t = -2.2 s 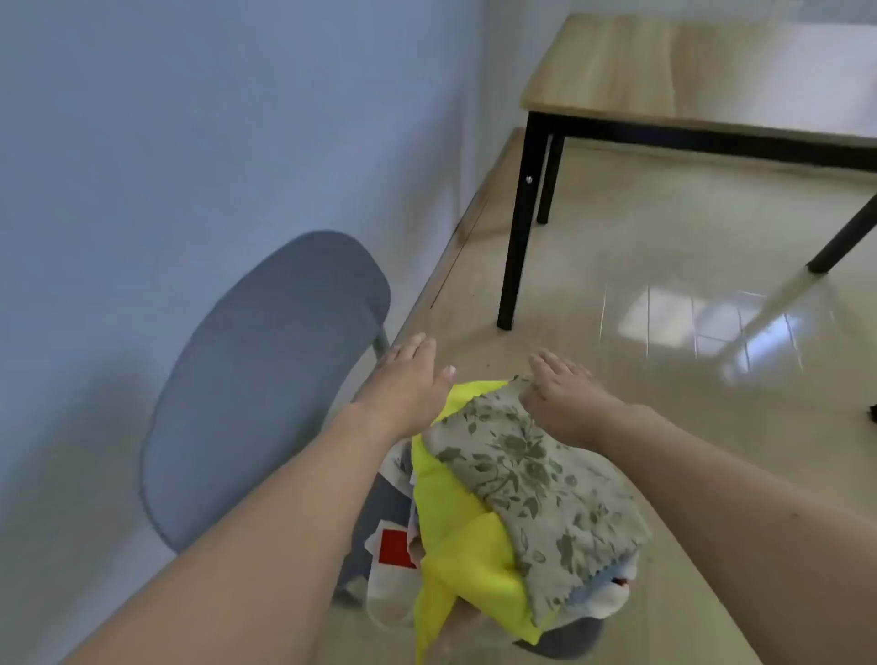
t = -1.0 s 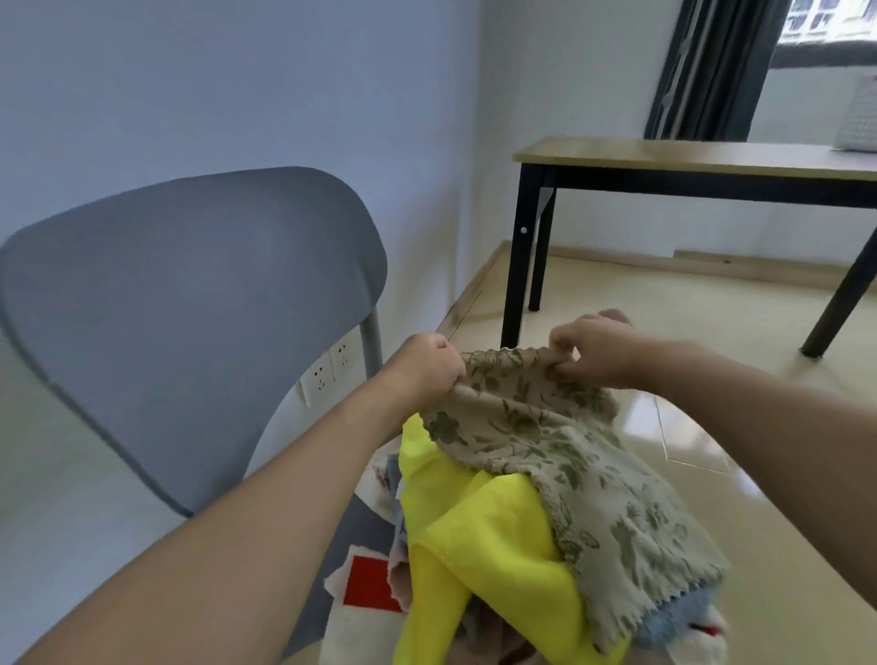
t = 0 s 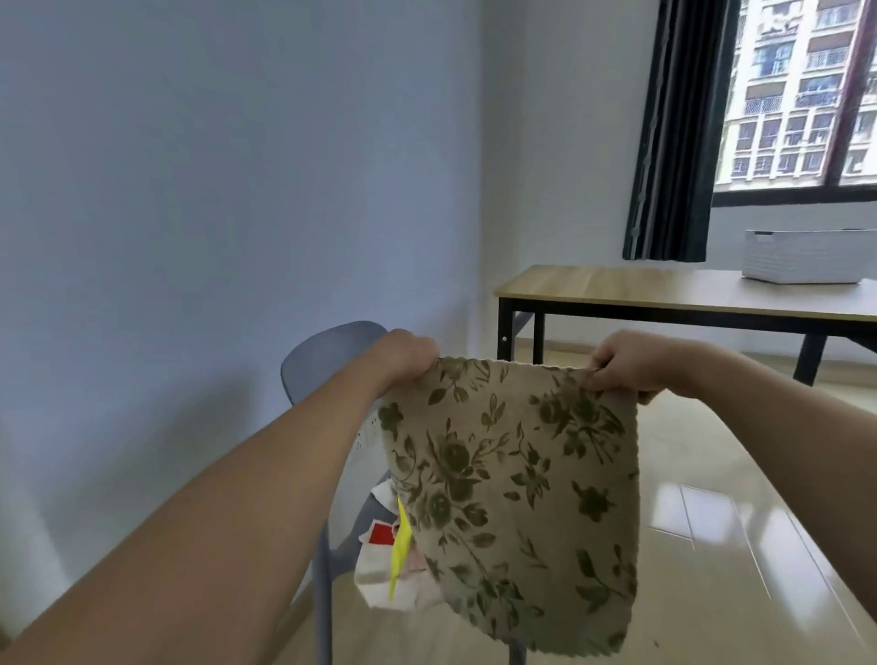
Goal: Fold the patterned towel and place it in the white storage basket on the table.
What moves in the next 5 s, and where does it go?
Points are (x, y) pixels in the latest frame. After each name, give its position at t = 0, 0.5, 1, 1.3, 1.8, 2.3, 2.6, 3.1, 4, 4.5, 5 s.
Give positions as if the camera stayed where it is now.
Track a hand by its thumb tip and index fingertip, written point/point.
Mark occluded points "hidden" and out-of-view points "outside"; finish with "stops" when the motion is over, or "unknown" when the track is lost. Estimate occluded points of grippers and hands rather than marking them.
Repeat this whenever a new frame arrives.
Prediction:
beige towel with green floral pattern: (518, 494) (461, 331) (453, 533) (462, 484) (454, 491) (456, 488) (479, 588) (478, 612) (502, 594) (526, 601) (538, 605)
left hand: (419, 349)/(419, 359) (383, 271)/(390, 280) (409, 514)/(417, 503) (399, 454)/(400, 467) (407, 485)/(417, 485) (379, 449)/(385, 456) (381, 548)/(388, 573) (376, 599)/(384, 604) (443, 613)/(428, 582) (517, 607)/(487, 592) (488, 584)/(489, 597)
right hand: (581, 384)/(589, 397) (559, 281)/(549, 278) (550, 522)/(554, 531) (521, 443)/(518, 448) (487, 466)/(492, 473) (519, 459)/(523, 456) (540, 541)/(549, 544) (530, 564)/(541, 561) (534, 534)/(536, 515) (511, 538)/(515, 533) (537, 525)/(523, 510)

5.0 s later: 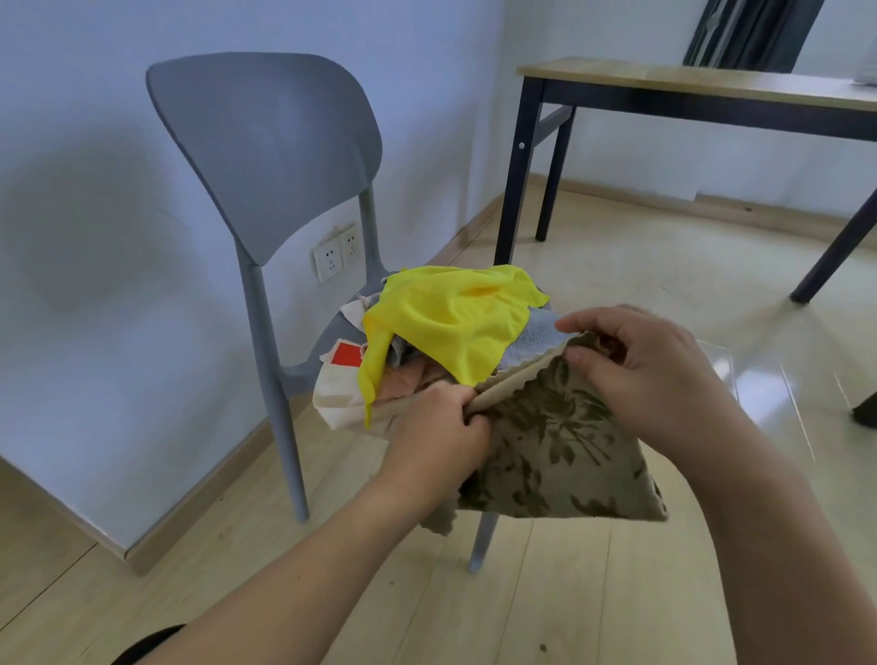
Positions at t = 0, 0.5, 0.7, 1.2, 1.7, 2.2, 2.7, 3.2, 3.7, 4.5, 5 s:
beige towel with green floral pattern: (555, 446) (522, 433) (519, 438) (488, 435) (458, 474) (467, 520) (466, 465) (456, 454) (498, 471) (498, 421) (513, 424)
left hand: (479, 414)/(480, 429) (409, 437)/(413, 460) (411, 446)/(410, 474) (378, 413)/(370, 430) (402, 483)/(374, 459) (493, 431)/(468, 456) (437, 412)/(455, 420) (442, 412)/(469, 417) (465, 439)/(449, 435) (437, 381)/(443, 361) (481, 408)/(484, 389)
right hand: (566, 345)/(547, 324) (632, 356)/(613, 349) (637, 355)/(618, 346) (624, 372)/(607, 364) (599, 374)/(584, 366) (565, 393)/(557, 388) (538, 400)/(533, 409) (498, 449)/(477, 407) (521, 416)/(544, 422) (542, 377)/(532, 364) (559, 358)/(552, 350)

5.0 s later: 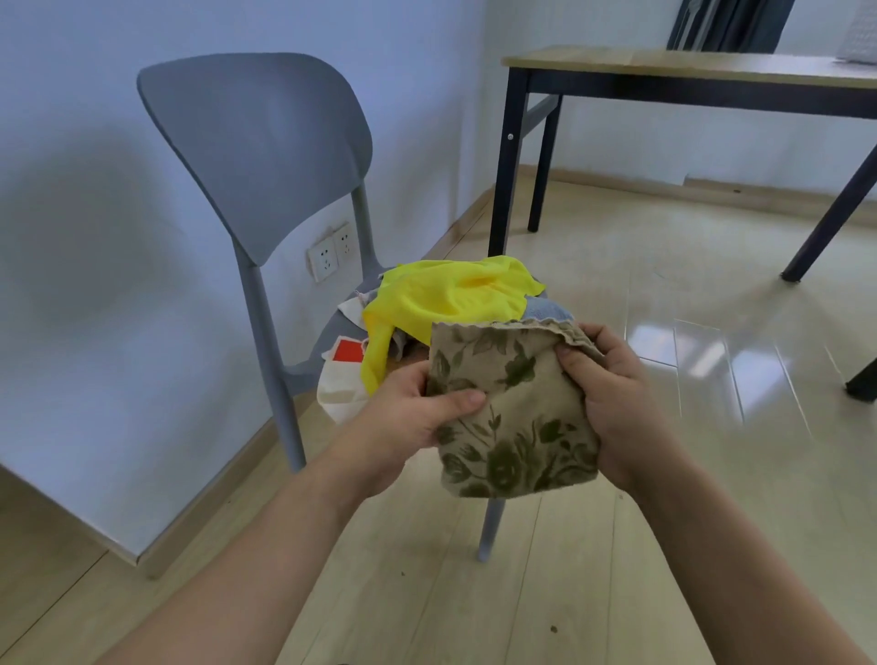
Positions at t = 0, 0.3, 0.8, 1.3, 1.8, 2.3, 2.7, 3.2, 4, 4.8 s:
beige towel with green floral pattern: (515, 409) (508, 398) (517, 381) (521, 376) (508, 388) (490, 391) (502, 364) (522, 264) outside outside
left hand: (484, 394)/(486, 376) (484, 370)/(485, 346) (481, 386)/(482, 371) (450, 371)/(451, 365) (465, 359)/(501, 370) (437, 385)/(449, 352) (443, 325)/(458, 340) (470, 208)/(455, 237) outside outside
right hand: (558, 342)/(551, 334) (531, 373)/(511, 368) (539, 387)/(522, 355) (563, 348)/(554, 341) (572, 341)/(579, 365) (500, 377)/(529, 342) (529, 337)/(522, 336) (564, 235)/(556, 265) outside outside

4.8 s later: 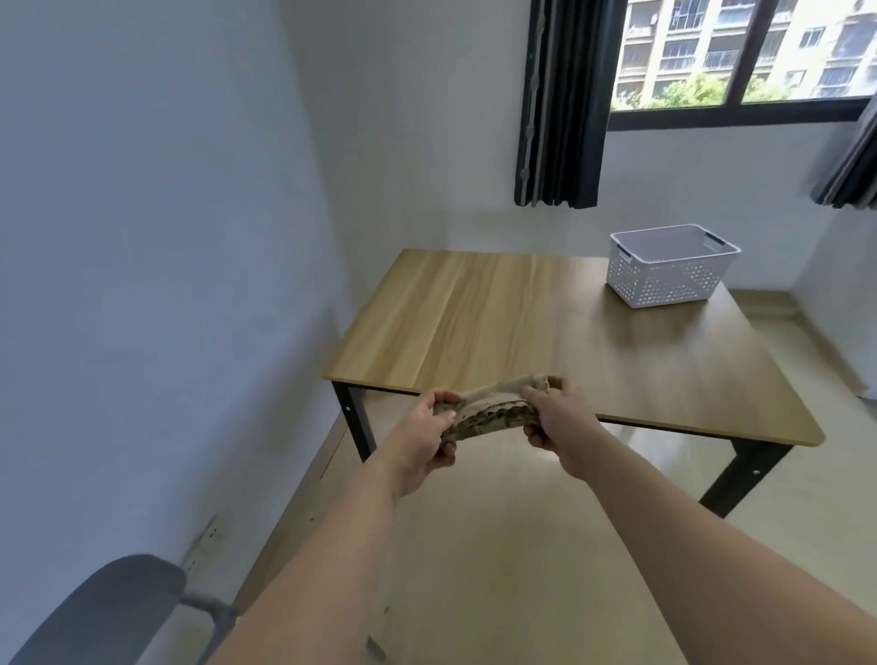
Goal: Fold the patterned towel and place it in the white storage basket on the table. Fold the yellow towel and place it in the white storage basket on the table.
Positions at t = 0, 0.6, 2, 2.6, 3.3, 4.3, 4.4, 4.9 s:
beige towel with green floral pattern: (493, 407) (703, 292) (693, 253) (698, 257) (698, 257) hidden hidden hidden
left hand: (450, 416)/(464, 406) (687, 310)/(670, 309) (688, 258)/(682, 268) (674, 259)/(669, 266) (713, 207)/(690, 198) (635, 302)/(598, 289) (618, 322)/(582, 309) (326, 571)/(298, 541)
right hand: (523, 389)/(530, 386) (712, 275)/(704, 277) (683, 243)/(679, 248) (683, 244)/(677, 249) (744, 211)/(724, 205) (700, 298)/(665, 270) (682, 322)/(647, 297) (448, 522)/(413, 467)

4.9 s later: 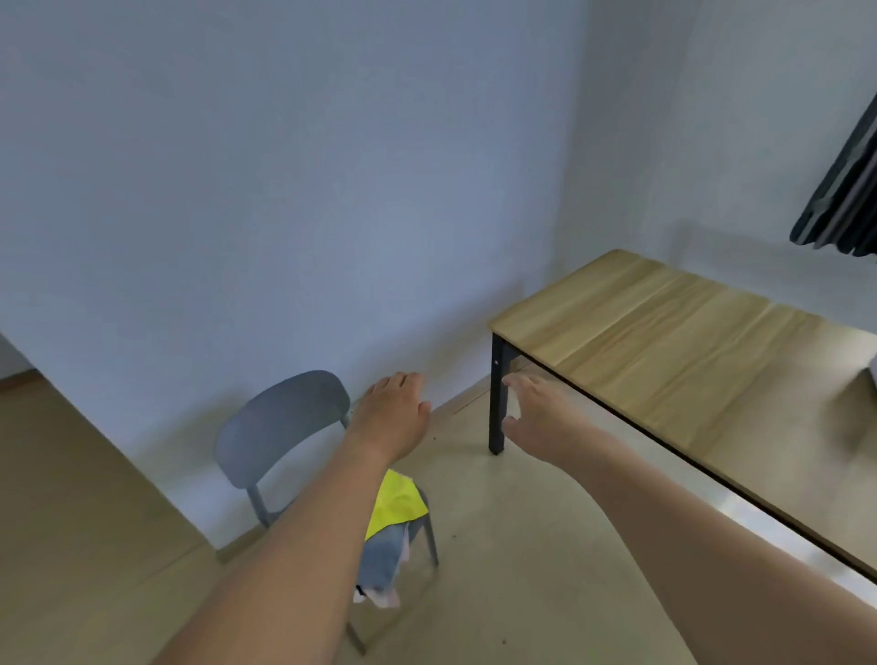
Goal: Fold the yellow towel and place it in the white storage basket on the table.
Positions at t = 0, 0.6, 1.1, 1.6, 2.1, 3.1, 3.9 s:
yellow towel: (395, 502) (395, 502) (395, 502) (360, 518) (341, 519) (130, 634) (98, 639)
left hand: (423, 400)/(417, 379) (241, 458)/(250, 460) (329, 469)/(336, 467) (366, 465)/(371, 462) (347, 450)/(343, 458) (96, 536)/(103, 554) (80, 538)/(81, 536)
right hand: (507, 414)/(505, 374) (335, 461)/(345, 441) (379, 497)/(390, 488) (412, 498)/(420, 502) (411, 506)/(408, 511) (161, 545)/(159, 529) (107, 569)/(134, 569)

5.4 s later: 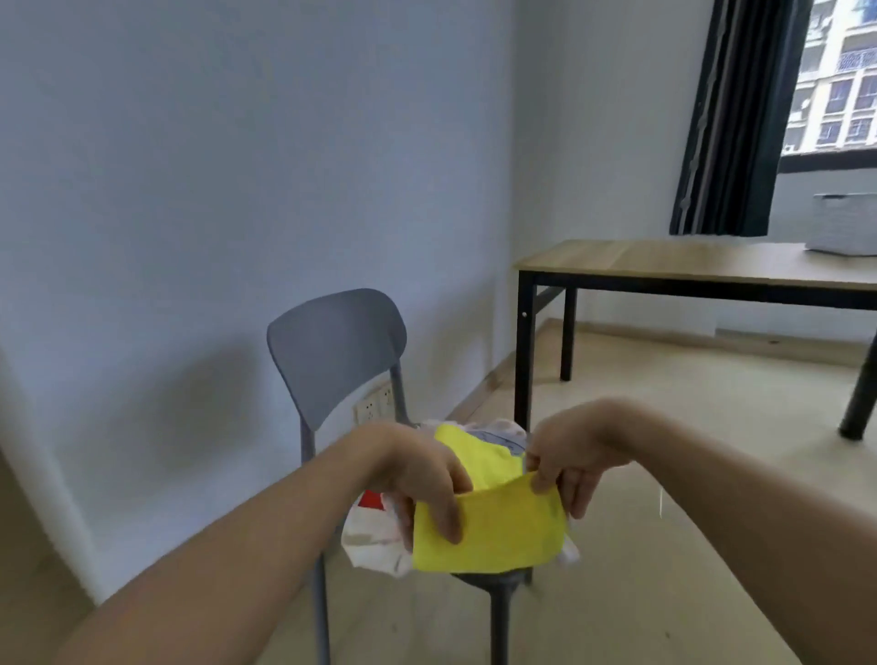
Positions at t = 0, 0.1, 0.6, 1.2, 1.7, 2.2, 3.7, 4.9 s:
yellow towel: (491, 514) (483, 538) (470, 502) (471, 495) (511, 453) (475, 471) (509, 514) (474, 520)
left hand: (448, 536)/(462, 521) (448, 572)/(456, 547) (448, 443)/(455, 443) (456, 438)/(464, 428) (471, 395)/(441, 413) (450, 369)/(483, 378) (461, 452)/(477, 449) (451, 433)/(449, 449)
right hand: (540, 489)/(535, 493) (539, 526)/(538, 521) (513, 452)/(506, 452) (507, 447)/(508, 438) (554, 396)/(547, 387) (546, 437)/(551, 431) (528, 438)/(515, 422) (520, 449)/(496, 431)

